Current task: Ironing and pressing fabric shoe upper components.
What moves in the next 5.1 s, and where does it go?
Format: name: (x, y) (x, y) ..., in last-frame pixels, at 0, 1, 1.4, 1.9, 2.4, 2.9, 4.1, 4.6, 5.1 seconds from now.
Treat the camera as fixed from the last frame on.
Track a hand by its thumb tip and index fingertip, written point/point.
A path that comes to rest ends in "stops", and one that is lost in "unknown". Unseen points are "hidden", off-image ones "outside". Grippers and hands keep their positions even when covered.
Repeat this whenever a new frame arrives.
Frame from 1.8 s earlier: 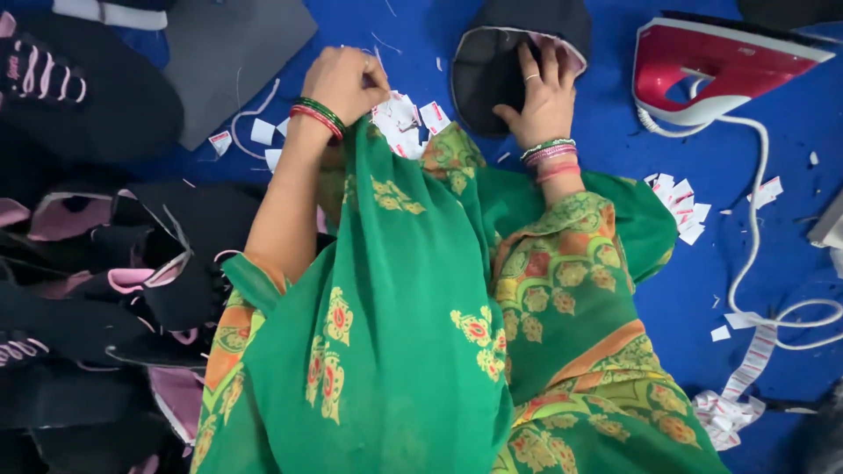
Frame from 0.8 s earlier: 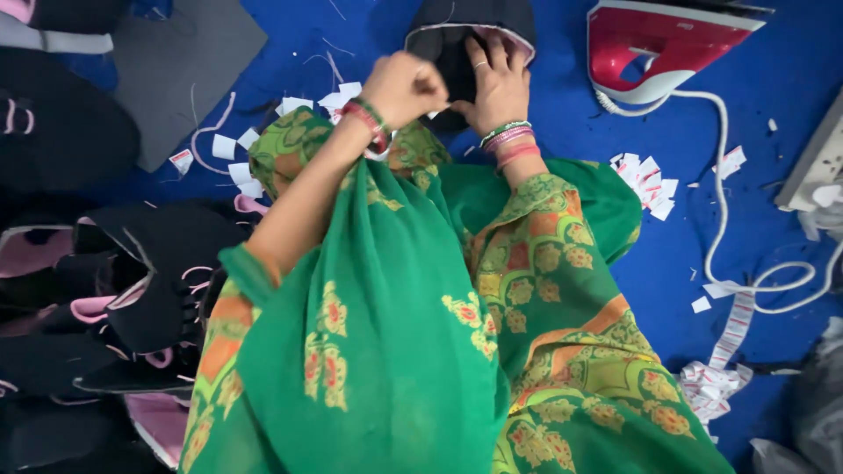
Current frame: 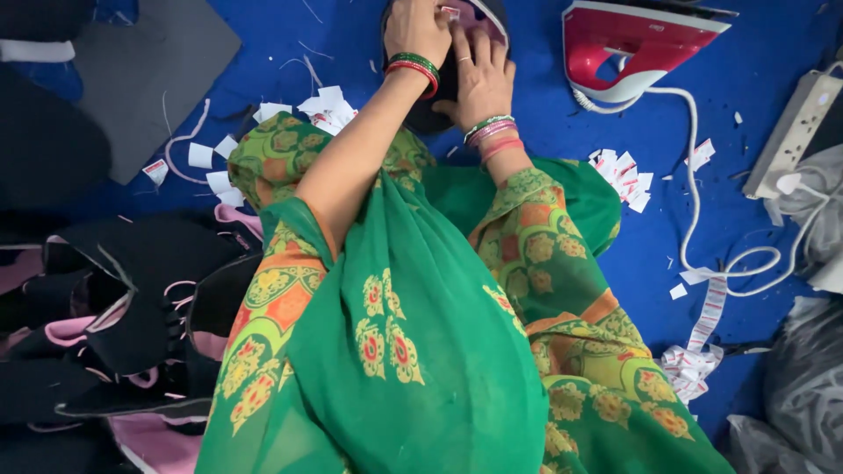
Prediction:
red and white electric iron: (635, 50) (635, 50) (635, 50) (607, 39) (475, 63) (501, 72) (477, 67) (482, 58) (514, 77)
black shoe upper with pink lining: (445, 55) (445, 66) (456, 59) (449, 45) (443, 44) (446, 43) (442, 34) stops
left hand: (444, 10)/(442, 5) (426, 59)/(437, 24) (423, 49)/(439, 11) (421, 52)/(440, 17) (416, 55)/(437, 14) (415, 53)/(434, 9) (406, 69)/(428, 32) (403, 69)/(424, 31) (406, 57)/(414, 27)
right hand: (439, 111)/(461, 26) (446, 105)/(458, 27) (523, 107)/(544, 101) (619, 53)/(650, 30) (464, 57)/(489, 14) (483, 62)/(512, 23) (458, 41)/outside (460, 47)/(484, 0) (496, 58)/(521, 20)

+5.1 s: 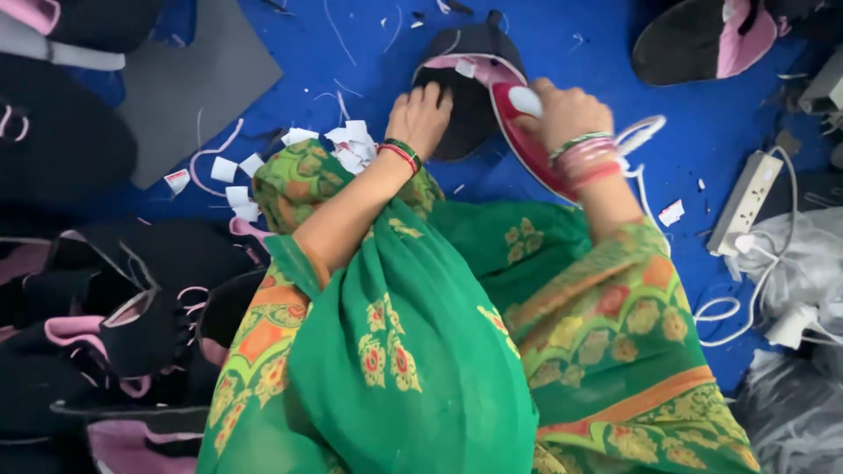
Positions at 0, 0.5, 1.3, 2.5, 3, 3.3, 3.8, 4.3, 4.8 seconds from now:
red and white electric iron: (537, 134) (638, 55) (607, 98) (617, 129) stops
black shoe upper with pink lining: (76, 21) (76, 21) (76, 21) (454, 158) (468, 140) (472, 133) stops
small white label with red print: hidden hidden hidden hidden (394, 178) (396, 170) (405, 150) (469, 108) (468, 104)
left hand: (438, 110)/(447, 86) (438, 98)/(438, 83) outside (422, 159)/(436, 133) (391, 184)/(381, 163) (390, 165)/(382, 157) (400, 143)/(402, 138) (465, 96)/(473, 92) (467, 92)/(470, 84)
right hand: (519, 117)/(542, 89) (620, 73)/(645, 72) (583, 123)/(611, 118) (452, 191)/(461, 183) (447, 172)/(483, 115) (447, 165)/(478, 123) (450, 168)/(478, 120) (448, 169)/(477, 111) (446, 169)/(471, 109)

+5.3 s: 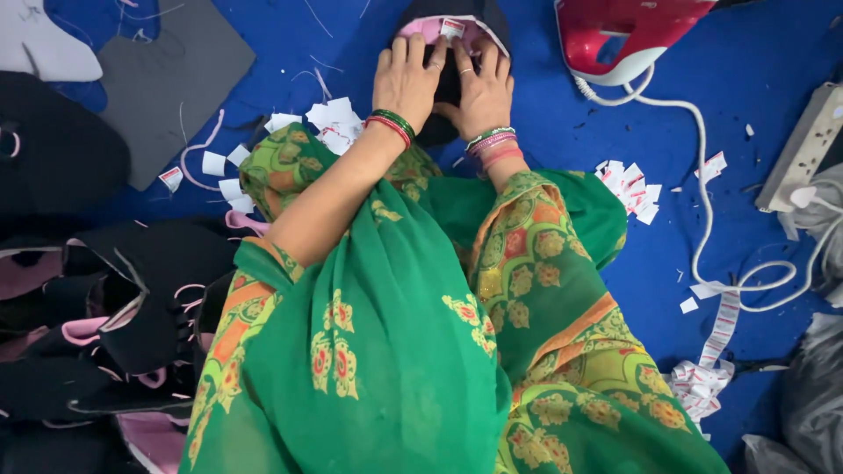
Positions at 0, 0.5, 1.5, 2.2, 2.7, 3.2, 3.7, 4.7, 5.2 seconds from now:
red and white electric iron: (623, 34) (623, 34) (606, 11) (469, 68) (460, 63) (467, 53) (450, 43) (480, 78) outside
black shoe upper with pink lining: (452, 63) (447, 61) (440, 58) (431, 47) (435, 42) (433, 35) (413, 31) (426, 29) (383, 11)
small white label with red print: (452, 28) (448, 29) (435, 26) hidden hidden hidden hidden outside outside
left hand: (429, 74)/(441, 35) (426, 71)/(438, 33) (416, 62)/(436, 26) (408, 67)/(429, 11) (406, 67)/(427, 18) (416, 62)/(408, 21) (408, 68)/(393, 15) (406, 65)/(394, 7) (410, 51)/outside
right hand: (436, 110)/(458, 35) (437, 109)/(453, 38) (608, 14)/(628, 13) (460, 42)/(487, 6) (448, 32)/outside (452, 33)/outside (439, 9)/outside (466, 66)/(483, 28) outside

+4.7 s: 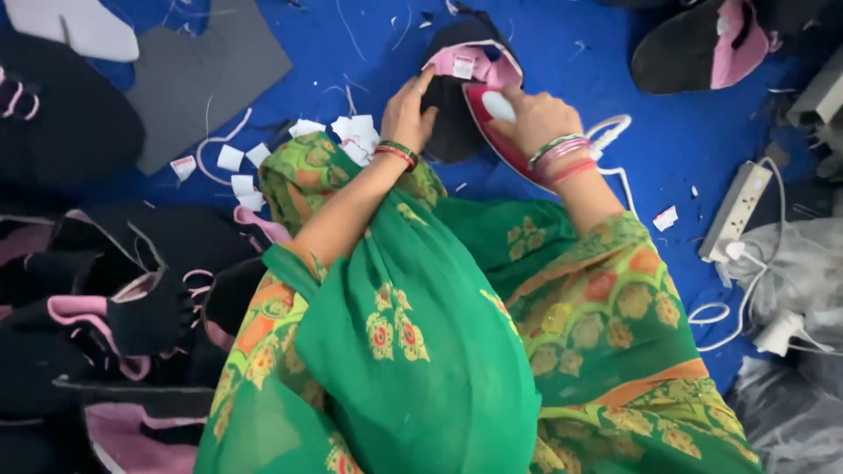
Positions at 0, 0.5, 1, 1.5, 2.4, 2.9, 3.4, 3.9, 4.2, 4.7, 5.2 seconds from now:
red and white electric iron: (516, 134) (601, 62) (631, 114) (602, 107) (627, 118) stops
black shoe upper with pink lining: (468, 90) (434, 70) (484, 71) hidden hidden hidden hidden hidden hidden hidden hidden
black shoe upper with pink lining: (63, 108) (63, 108) (63, 108) (63, 108) outside (468, 141) (474, 131) (476, 127) (469, 131) (468, 132) (463, 140)
small white label with red print: hidden hidden hidden hidden hidden hidden (399, 173) (487, 115) (477, 109) stops
left hand: (433, 115)/(431, 67) (441, 105)/(441, 58) (455, 70)/(462, 60) unknown
right hand: (491, 123)/(507, 95) (602, 71)/(622, 70) (594, 130)/(604, 125) (573, 129)/(589, 121) (501, 175)/(501, 165) (470, 178)/(516, 136) (490, 165)/(512, 144) (461, 176)/(474, 140) (456, 178)/(481, 129) (454, 179)/(483, 115) (450, 176)/(480, 114)

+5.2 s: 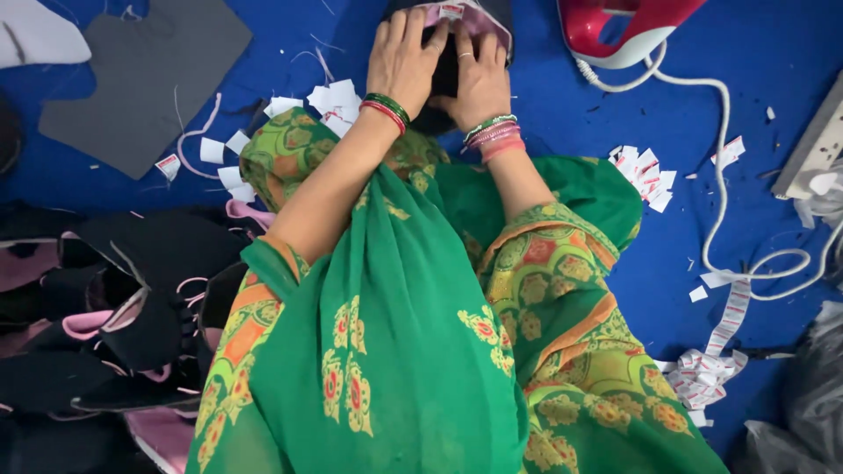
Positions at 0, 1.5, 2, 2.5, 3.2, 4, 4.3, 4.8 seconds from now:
red and white electric iron: (622, 21) outside (496, 97) (497, 41) (495, 54) (459, 31) (466, 79) (427, 40)
black shoe upper with pink lining: (448, 55) (449, 23) (452, 22) (452, 10) (460, 8) outside (444, 5) (431, 5)
small white label with red print: (450, 12) (449, 2) outside hidden hidden hidden outside hidden
left hand: (430, 53)/(441, 16) (427, 36)/(442, 0) (426, 35)/outside (426, 34)/outside (415, 42)/(422, 15) (401, 35)/outside (401, 36)/outside (387, 32)/outside
right hand: (434, 102)/(463, 16) (608, 13)/outside (497, 80)/(506, 20) (472, 35)/outside (478, 31)/outside (447, 8)/outside (462, 59)/(475, 7) (427, 8)/outside

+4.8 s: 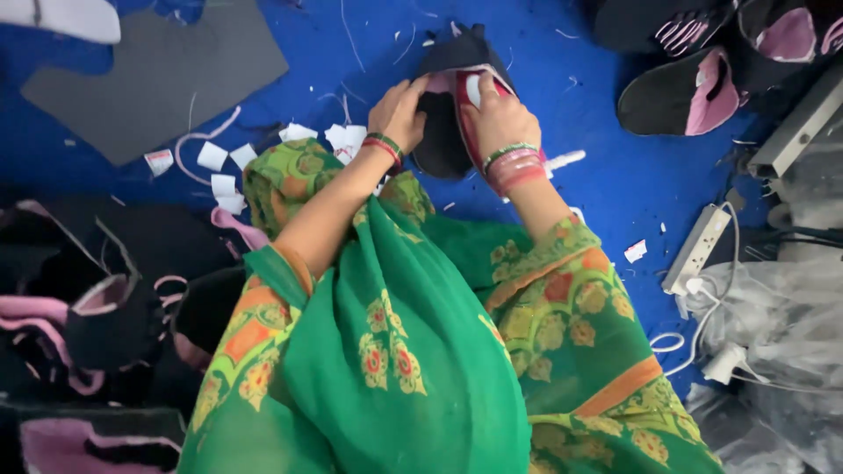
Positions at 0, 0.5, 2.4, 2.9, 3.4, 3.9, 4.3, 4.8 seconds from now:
red and white electric iron: (487, 125) (482, 137) (594, 133) (586, 160) (598, 166) stops
black shoe upper with pink lining: outside outside outside outside outside (466, 169) (465, 166) (496, 174)
left hand: (420, 114)/(426, 72) (414, 114)/(427, 78) outside outside outside (423, 180)/(416, 162) (421, 190)/(436, 168) (464, 200)/(468, 162)
right hand: (465, 106)/(488, 71) (465, 115)/(482, 82) (563, 138)/(596, 142) (547, 173)/(570, 170) (525, 218)/(525, 212) (478, 203)/(486, 178) (475, 203)/(493, 175) (497, 224)/(513, 206)

